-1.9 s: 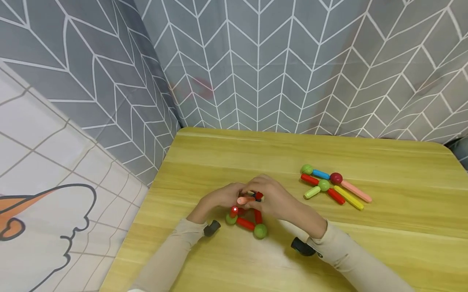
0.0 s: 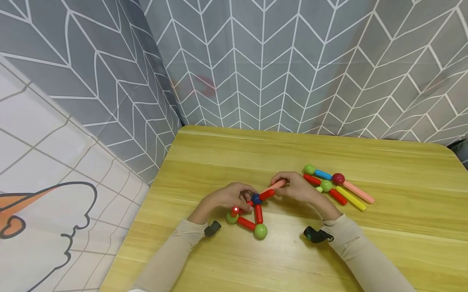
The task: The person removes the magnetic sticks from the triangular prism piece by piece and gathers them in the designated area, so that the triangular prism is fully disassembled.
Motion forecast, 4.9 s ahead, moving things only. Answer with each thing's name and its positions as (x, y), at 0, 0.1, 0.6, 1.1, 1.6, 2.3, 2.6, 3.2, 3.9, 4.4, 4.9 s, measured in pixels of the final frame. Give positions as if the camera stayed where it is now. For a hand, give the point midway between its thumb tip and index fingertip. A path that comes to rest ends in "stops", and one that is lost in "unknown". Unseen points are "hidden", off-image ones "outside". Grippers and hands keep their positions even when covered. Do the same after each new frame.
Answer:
long pink magnetic stick: (277, 186) (279, 187) (281, 192) (280, 195) (280, 195) (280, 192) (283, 190) (315, 178) (364, 171) (367, 178) (362, 180)
right hand: (270, 189) (270, 191) (269, 196) (267, 198) (266, 198) (269, 194) (272, 190) (309, 176) (363, 171) (368, 177) (365, 178)

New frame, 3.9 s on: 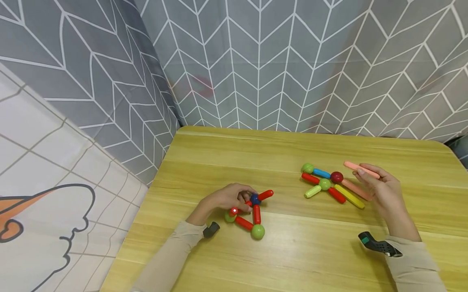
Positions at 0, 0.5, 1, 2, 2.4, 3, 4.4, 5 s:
long pink magnetic stick: (362, 170) (365, 176) (360, 178) stops
right hand: (361, 169) (366, 175) (363, 176) (363, 176) (366, 173) (326, 169) (255, 195) (258, 197)

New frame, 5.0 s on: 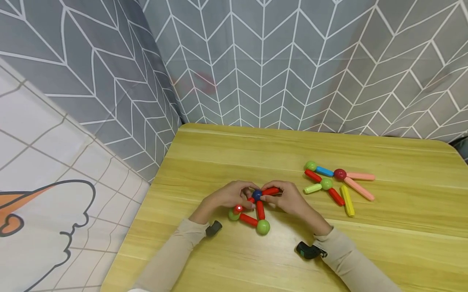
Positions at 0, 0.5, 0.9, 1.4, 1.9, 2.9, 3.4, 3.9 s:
short red magnetic stick: (271, 191) (272, 192) (272, 192) (272, 192) (281, 190) (343, 179) (351, 182) (348, 184)
right hand: (259, 195) (260, 196) (260, 195) (261, 195) (272, 190) (333, 175) (338, 180) (338, 181)

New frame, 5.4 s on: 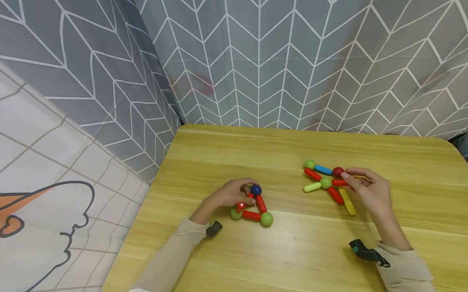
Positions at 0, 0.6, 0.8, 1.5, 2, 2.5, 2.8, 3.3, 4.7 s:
red magnetic stick triangle with balls: (253, 208) (255, 202) (254, 201) (251, 196) (253, 198) stops
short red magnetic stick: (240, 207) (240, 207) (240, 207) (249, 210) (254, 216) (254, 218) (254, 218) (254, 218) (284, 213)
green magnetic ball: (267, 219) (271, 209) (271, 204) stops
left hand: (256, 196) (253, 189) stops
right hand: (342, 174) (283, 192) (263, 200) (245, 212) (249, 219) (247, 218) (246, 219) (245, 218) (276, 213)

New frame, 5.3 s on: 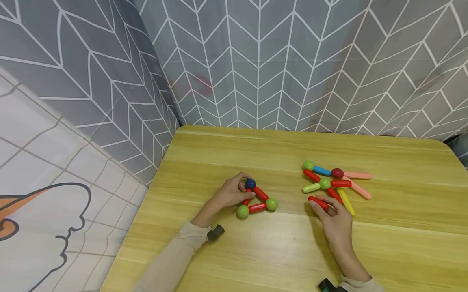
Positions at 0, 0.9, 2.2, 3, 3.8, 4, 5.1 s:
red magnetic stick triangle with balls: (255, 200) (255, 200) (259, 193) (259, 192) (258, 192) stops
short red magnetic stick: (318, 203) (332, 198) (334, 187) stops
right hand: (311, 200) (329, 196) (335, 186) (273, 201) (263, 199) stops

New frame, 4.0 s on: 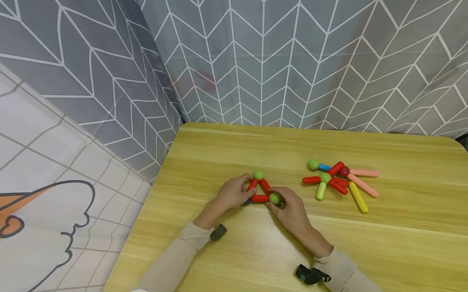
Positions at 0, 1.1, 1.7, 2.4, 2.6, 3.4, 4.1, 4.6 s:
green magnetic ball: (275, 198) (278, 198) (307, 200) (341, 205) (346, 204) (351, 198) stops
right hand: (265, 199) (268, 199) (300, 198) (334, 203) (340, 201) (347, 196) (348, 196) (307, 201)

